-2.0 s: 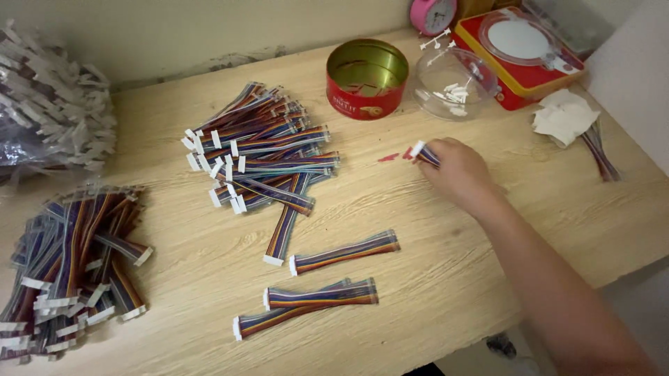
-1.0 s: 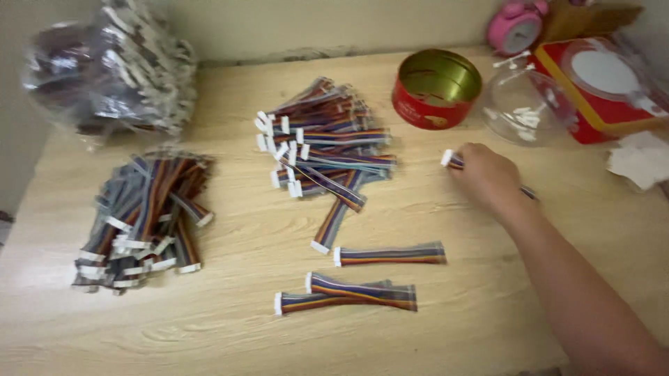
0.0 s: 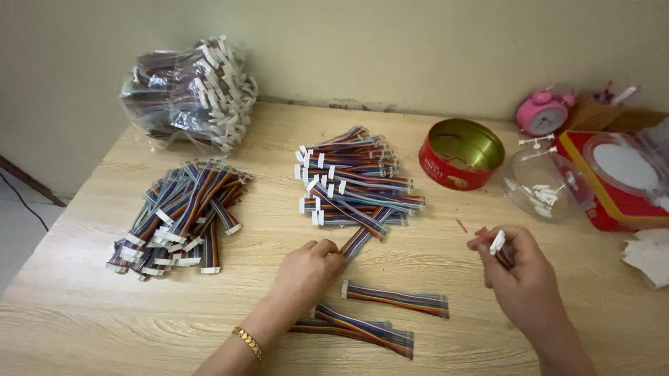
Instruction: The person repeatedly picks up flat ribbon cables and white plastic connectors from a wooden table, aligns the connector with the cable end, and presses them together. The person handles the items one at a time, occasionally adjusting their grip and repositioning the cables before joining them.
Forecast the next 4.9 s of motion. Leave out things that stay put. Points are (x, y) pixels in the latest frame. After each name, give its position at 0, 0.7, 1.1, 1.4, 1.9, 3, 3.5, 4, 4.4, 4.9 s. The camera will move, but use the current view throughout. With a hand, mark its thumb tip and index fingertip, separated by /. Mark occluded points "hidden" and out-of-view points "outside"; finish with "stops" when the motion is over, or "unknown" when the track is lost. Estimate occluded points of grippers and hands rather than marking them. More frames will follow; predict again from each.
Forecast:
rainbow ribbon cable with thick white connector: (508, 261) (447, 341) (431, 347) (423, 343) (406, 357) (384, 363) (380, 368) (382, 363) (384, 366) (375, 366)
rainbow ribbon cable with white connector: (363, 235) (339, 190) (372, 271) (386, 282) (402, 300) (441, 326) (433, 332) (435, 326) (439, 326) (431, 327)
small red plastic strip: hidden (426, 301) (401, 314) (384, 323) (372, 332) hidden hidden hidden hidden hidden
left hand: (337, 273)/(341, 261) (297, 209)/(308, 213) (313, 281)/(326, 275) (336, 305)/(345, 294) (340, 312)/(351, 303) (358, 337)/(348, 308) (357, 337)/(329, 309) (355, 336)/(328, 307) (354, 337)/(329, 309) (351, 335)/(332, 316)
right hand: (481, 247)/(487, 239) (426, 323)/(425, 283) (406, 321)/(401, 306) (387, 341)/(384, 305) (372, 355)/(369, 316) (391, 366)/(357, 323) (359, 354)/(353, 329) (360, 359)/(357, 326) (368, 370)/(362, 329) (371, 358)/(355, 331)

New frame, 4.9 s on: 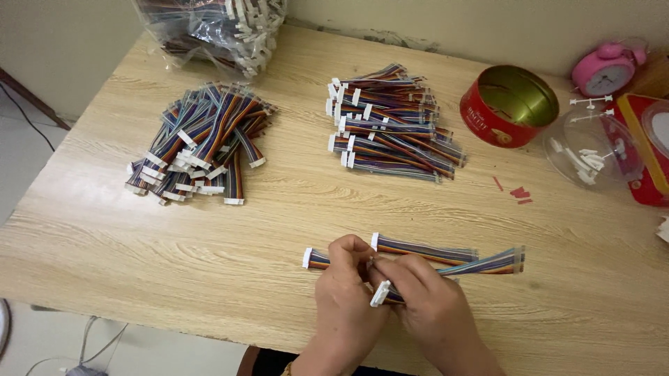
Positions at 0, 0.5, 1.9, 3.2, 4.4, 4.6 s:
rainbow ribbon cable with thick white connector: (399, 296) (406, 289) (421, 277) (462, 264) (461, 267) (456, 264)
rainbow ribbon cable with white connector: (450, 269) (450, 265) (438, 255) (433, 245) (429, 250) (426, 248)
left hand: (376, 266)/(360, 246) (379, 263)/(357, 238) (373, 256)/(361, 231) (377, 263)/(384, 248) (385, 269)/(393, 256) (380, 262)/(389, 251)
right hand: (395, 288)/(383, 262) (389, 287)/(383, 254) (389, 281)/(388, 247) (400, 267)/(416, 269) (400, 274)/(416, 275) (399, 267)/(412, 269)

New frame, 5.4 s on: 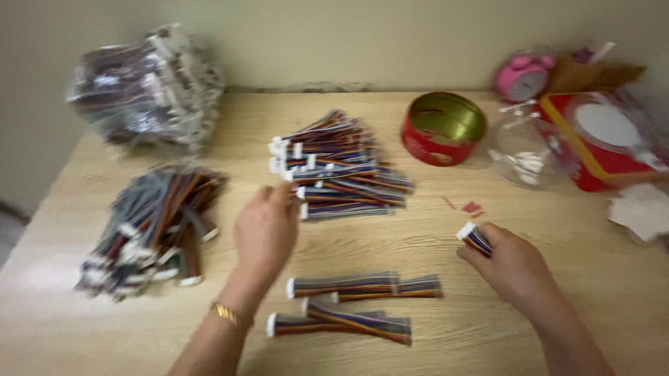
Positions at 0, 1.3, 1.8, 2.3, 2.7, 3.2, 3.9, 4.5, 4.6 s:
rainbow ribbon cable with thick white connector: (486, 247) (428, 298) (396, 337) (377, 338) (371, 350) (364, 366) (367, 357) (376, 353) (376, 352)
rainbow ribbon cable with white connector: hidden (342, 245) (373, 276) (406, 284) (416, 296) (418, 308) (409, 305) stops
small red plastic strip: (448, 203) (394, 266) (353, 319) (343, 326) hidden hidden hidden hidden hidden
left hand: (296, 203)/(290, 190) (300, 283)/(299, 263) (323, 317)/(322, 296) (329, 321)/(330, 303) (339, 333)/(341, 315) (334, 330)/(321, 310) (337, 326)/(311, 305) (336, 327)/(321, 307) (336, 328)/(323, 305)
right hand: (455, 253)/(471, 248) (399, 275)/(394, 263) (362, 326)/(353, 305) (354, 352)/(343, 306) (381, 357)/(342, 318) (357, 359)/(335, 323) (365, 350)/(334, 307) (368, 350)/(341, 312) (371, 350)/(341, 313)

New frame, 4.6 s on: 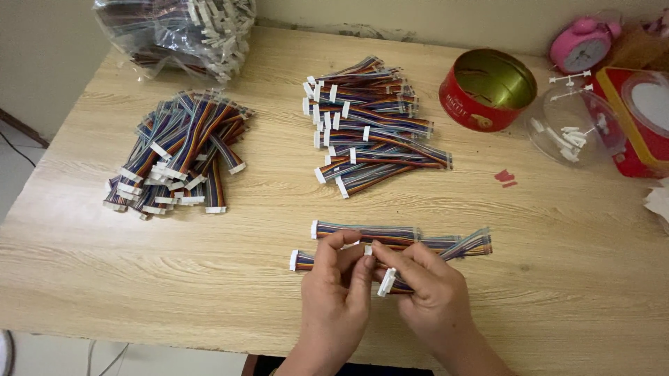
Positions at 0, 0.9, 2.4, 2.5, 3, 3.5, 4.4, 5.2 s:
rainbow ribbon cable with thick white connector: (406, 285) (414, 284) (458, 253) (483, 246) (547, 193) (532, 184) (453, 288) (410, 289)
rainbow ribbon cable with white connector: (435, 252) (433, 251) (385, 242) (379, 230) stops
rainbow ribbon cable with white connector: hidden hidden hidden hidden (409, 144) (412, 143) (382, 237) (424, 246)
left hand: (371, 258)/(360, 236) (371, 263)/(376, 256) (349, 254)/(351, 240) (331, 230)/(323, 207) (380, 142)/(380, 122) (380, 148)/(374, 132) (337, 246)/(339, 230) (369, 259)/(369, 245)
right hand: (398, 285)/(376, 246) (395, 291)/(377, 250) (396, 253)/(408, 250) (423, 244)/(432, 237) (530, 187)/(536, 187) (510, 185)/(517, 182) (425, 260)/(415, 254) (404, 290)/(379, 246)

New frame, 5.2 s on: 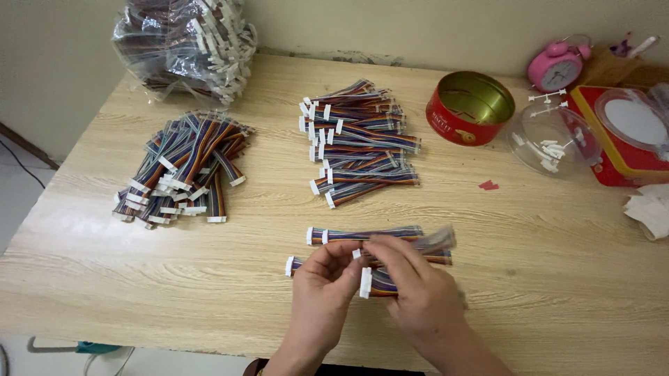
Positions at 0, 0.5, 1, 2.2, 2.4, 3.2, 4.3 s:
rainbow ribbon cable with thick white connector: (397, 286) (396, 281) (407, 276) (397, 299) (396, 295) (393, 288) (404, 273)
rainbow ribbon cable with white connector: (410, 248) (408, 251) (413, 250) (439, 270) (432, 265) (422, 262) (407, 253)
left hand: (360, 262)/(360, 248) (358, 263)/(357, 253) (356, 263)/(361, 251) (361, 274)/(347, 250) (361, 268)/(346, 255) (360, 267)/(343, 253) (346, 255)/(354, 249)
right hand: (393, 289)/(367, 246) (378, 295)/(363, 252) (373, 285)/(368, 252) (389, 295)/(367, 264) (382, 290)/(365, 259) (372, 293)/(366, 252) (373, 292)/(383, 237)

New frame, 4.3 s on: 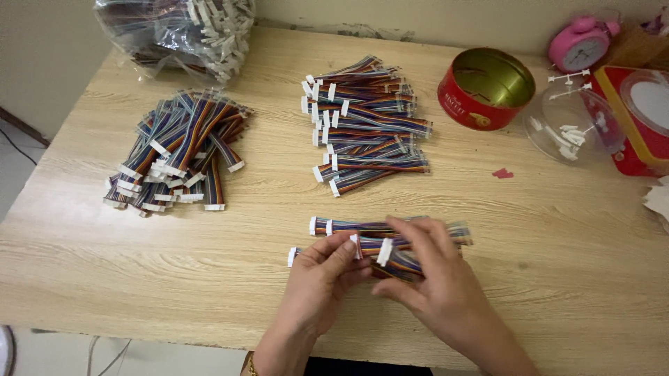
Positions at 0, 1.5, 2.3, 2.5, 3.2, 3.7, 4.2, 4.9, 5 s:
rainbow ribbon cable with thick white connector: (410, 263) (496, 214) (536, 188) (524, 178) (547, 207) (459, 283) (418, 297) (391, 292) (388, 299)
rainbow ribbon cable with white connector: (412, 240) (373, 252) stops
rainbow ribbon cable with white connector: hidden hidden (371, 157) (365, 186) (362, 222) (402, 230) (406, 247) (431, 256) (431, 261)
small red plastic strip: hidden hidden hidden hidden (512, 192) (415, 259) (377, 273) (362, 268) (360, 270)
left hand: (348, 243)/(357, 237) (316, 187)/(313, 176) (336, 170)/(327, 161) (319, 200)/(312, 194) (305, 242)/(301, 230) (334, 249)/(340, 234) (341, 254)/(347, 244) (353, 272)/(359, 255) (356, 275)/(359, 259)
right hand: (377, 283)/(388, 225) (464, 217)/(475, 208) (498, 172)/(514, 174) (506, 172)/(517, 177) (517, 182)/(511, 178) (424, 264)/(419, 249) (383, 305)/(380, 259) (381, 298)/(366, 257) (372, 301)/(365, 261)

